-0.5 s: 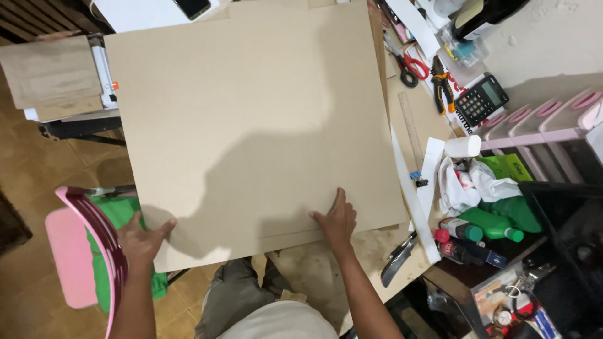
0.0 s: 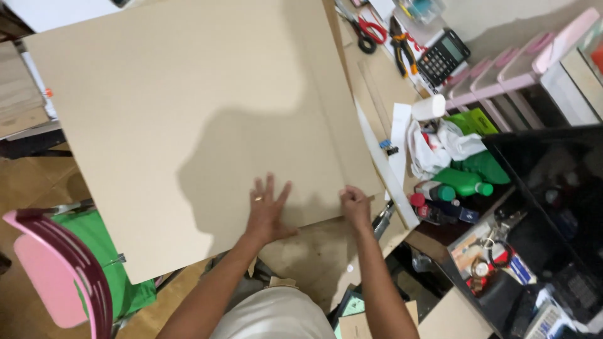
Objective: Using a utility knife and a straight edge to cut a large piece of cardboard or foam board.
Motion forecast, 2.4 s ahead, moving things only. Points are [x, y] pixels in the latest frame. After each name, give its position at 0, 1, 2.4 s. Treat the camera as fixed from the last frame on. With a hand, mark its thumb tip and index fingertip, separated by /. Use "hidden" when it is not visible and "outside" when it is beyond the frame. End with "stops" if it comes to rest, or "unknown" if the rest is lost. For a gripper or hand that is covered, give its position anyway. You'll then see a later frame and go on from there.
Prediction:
large beige cardboard sheet: [203, 132] [202, 117] [205, 126]
long wooden straight edge: [337, 45] [353, 79] [363, 93]
left hand: [295, 233]/[289, 183] [288, 228]/[290, 206] [300, 224]/[300, 205]
right hand: [343, 191]/[344, 188] [345, 187]/[360, 171] [360, 209]/[363, 198]

